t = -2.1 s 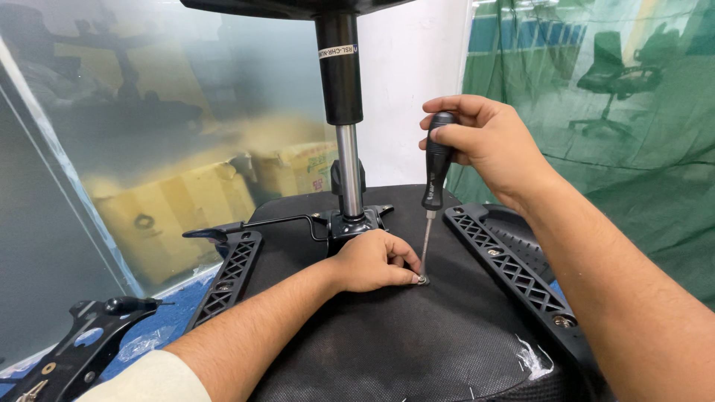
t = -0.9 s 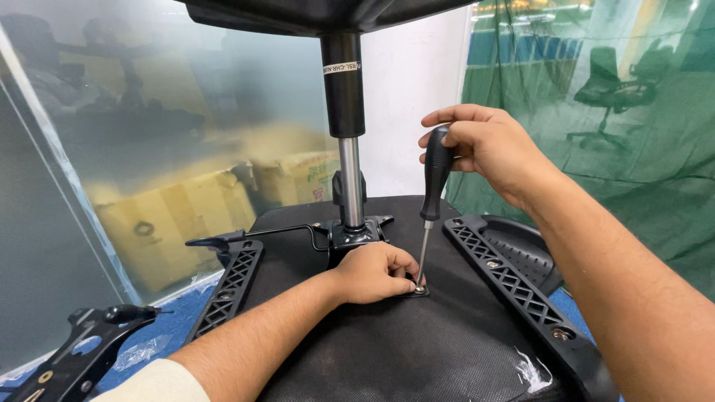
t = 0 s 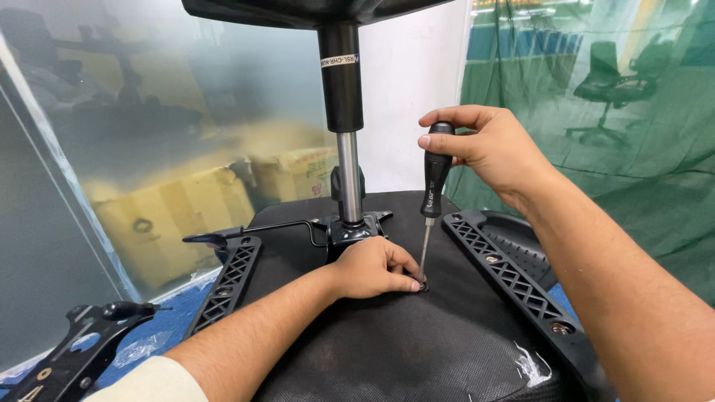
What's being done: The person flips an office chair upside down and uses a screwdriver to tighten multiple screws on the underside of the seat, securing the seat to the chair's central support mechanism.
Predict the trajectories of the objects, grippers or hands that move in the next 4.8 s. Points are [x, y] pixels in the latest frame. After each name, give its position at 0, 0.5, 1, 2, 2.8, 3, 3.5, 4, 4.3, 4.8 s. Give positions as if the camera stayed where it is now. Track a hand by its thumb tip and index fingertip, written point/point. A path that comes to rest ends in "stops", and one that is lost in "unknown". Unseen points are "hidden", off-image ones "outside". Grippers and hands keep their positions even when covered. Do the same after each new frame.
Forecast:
black-handled screwdriver: [431, 203] [432, 200] [432, 201] [434, 201] [425, 198] [426, 198] [431, 199] [436, 198] [437, 198] [499, 284]
right hand: [424, 140]/[421, 124] [422, 139]/[421, 127] [422, 137]/[422, 129] [436, 134]/[426, 127] [432, 128]/[420, 115] [440, 128]/[420, 121] [434, 129]/[424, 122] [446, 132]/[427, 122] [436, 130]/[426, 111] [426, 276]/[423, 273]

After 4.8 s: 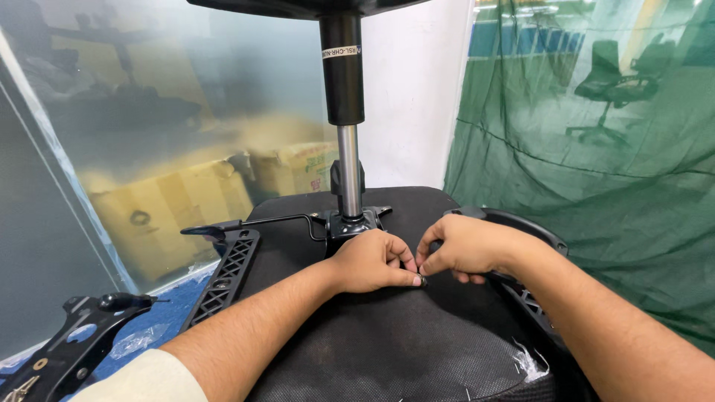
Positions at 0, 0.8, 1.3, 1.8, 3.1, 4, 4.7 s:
black-handled screwdriver: [497, 279] [500, 290] [501, 280] [498, 279] [395, 288] [394, 282] [394, 281]
small silver screw: [422, 279] [412, 275] [412, 267] [403, 244] [277, 257] hidden hidden
left hand: [416, 283]/[409, 278] [404, 273]/[404, 271] [413, 276]/[411, 272] [401, 255]/[398, 258] [274, 262]/[270, 256] [90, 343]/[82, 338] [68, 373]/[73, 358]
right hand: [425, 271]/[422, 268] [418, 285]/[425, 280] [423, 260]/[420, 262] [403, 240]/[414, 254] [304, 276]/[307, 274] [315, 278]/[303, 278] [321, 275]/[305, 267]

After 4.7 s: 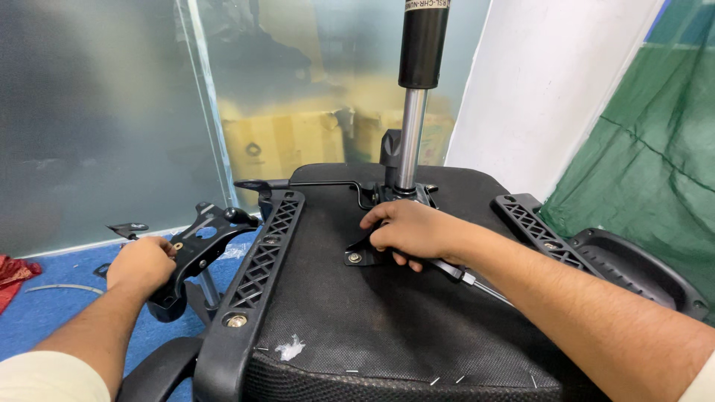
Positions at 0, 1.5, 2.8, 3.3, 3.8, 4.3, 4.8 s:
black-handled screwdriver: [450, 270] [367, 172] stops
left hand: [168, 263]/[173, 253] [346, 259]/[356, 251] [362, 229]/[371, 228] [362, 231]/[366, 228] [364, 236]/[362, 234] [369, 234]/[375, 230] [364, 235]/[365, 231]
right hand: [378, 243]/[365, 231] [367, 116]/[377, 87] [332, 121]/[356, 84] [335, 118]/[347, 91] [340, 114]/[347, 93] [343, 110]/[353, 95] [345, 119]/[351, 98]

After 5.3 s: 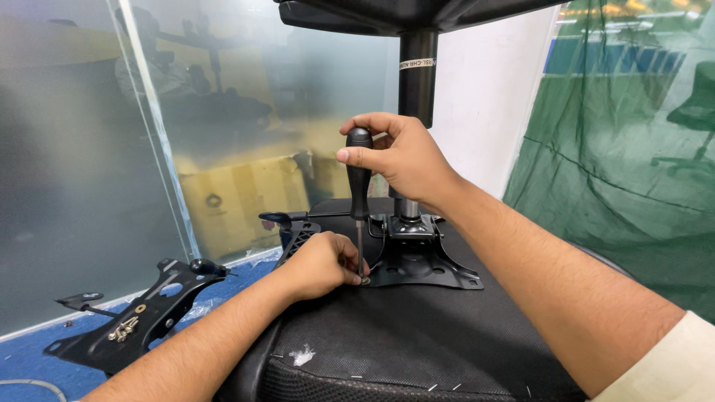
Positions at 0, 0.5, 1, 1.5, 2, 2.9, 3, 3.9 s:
left hand: [358, 283]/[357, 274] [361, 282]/[361, 272] [362, 267]/[365, 275] [362, 267]/[365, 276] [360, 284]/[361, 275] stops
right hand: [342, 156]/[342, 137] [334, 160]/[334, 135] [335, 153]/[347, 125] [330, 153]/[342, 127] [337, 149]/[319, 128] [343, 159]/[332, 130] [354, 153]/[339, 127] [342, 161]/[344, 130]

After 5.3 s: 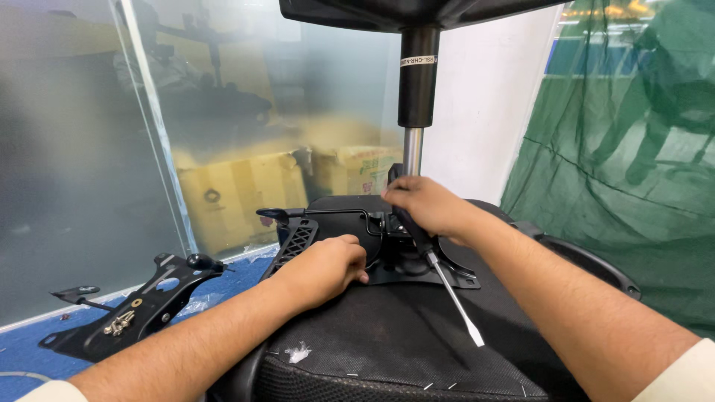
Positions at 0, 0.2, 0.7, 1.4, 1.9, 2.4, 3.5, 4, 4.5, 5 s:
black-handled screwdriver: [429, 254] [433, 279] [433, 288] [372, 194] [361, 197] [349, 202] [359, 199] [352, 200] stops
left hand: [364, 275]/[356, 273] [368, 276]/[357, 270] [351, 273]/[360, 272] [362, 261]/[368, 257] [364, 263]/[363, 258] [357, 270]/[365, 266] [358, 276]/[359, 271] stops
right hand: [389, 196]/[388, 201] [379, 237]/[380, 240] [377, 250]/[378, 256] [362, 146]/[377, 111] [345, 153]/[352, 112] [327, 161]/[317, 126] [338, 156]/[327, 124] [329, 158]/[326, 128] [327, 152]/[330, 128] [337, 152]/[323, 123]

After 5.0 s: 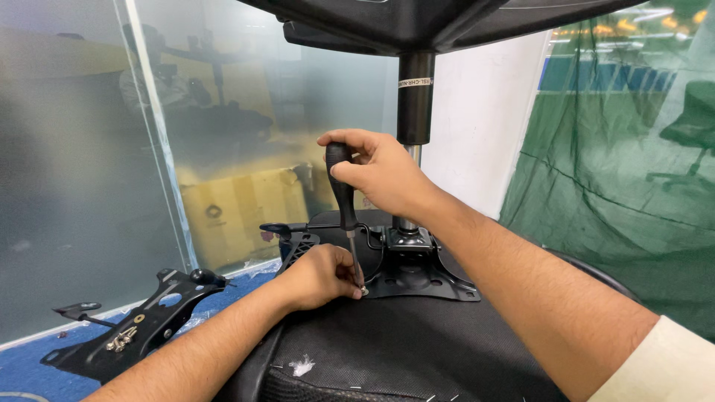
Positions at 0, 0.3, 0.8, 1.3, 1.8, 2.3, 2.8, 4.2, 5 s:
black-handled screwdriver: [347, 217] [349, 218] [352, 216] [360, 214] [431, 263] [431, 300] [431, 300] [381, 208] [363, 212]
left hand: [356, 295]/[356, 286] [354, 294]/[359, 286] [357, 294]/[358, 287] [356, 296]/[359, 289] [366, 291]/[355, 286] [357, 292]/[358, 285] [367, 290]/[358, 283] [365, 295]/[354, 289] [357, 279]/[358, 279]
right hand: [333, 172]/[320, 145] [325, 173]/[322, 149] [331, 166]/[327, 143] [341, 172]/[338, 134] [379, 222]/[372, 209] [375, 264]/[366, 260] [375, 265]/[365, 259] [366, 150]/[389, 132] [334, 166]/[368, 135]

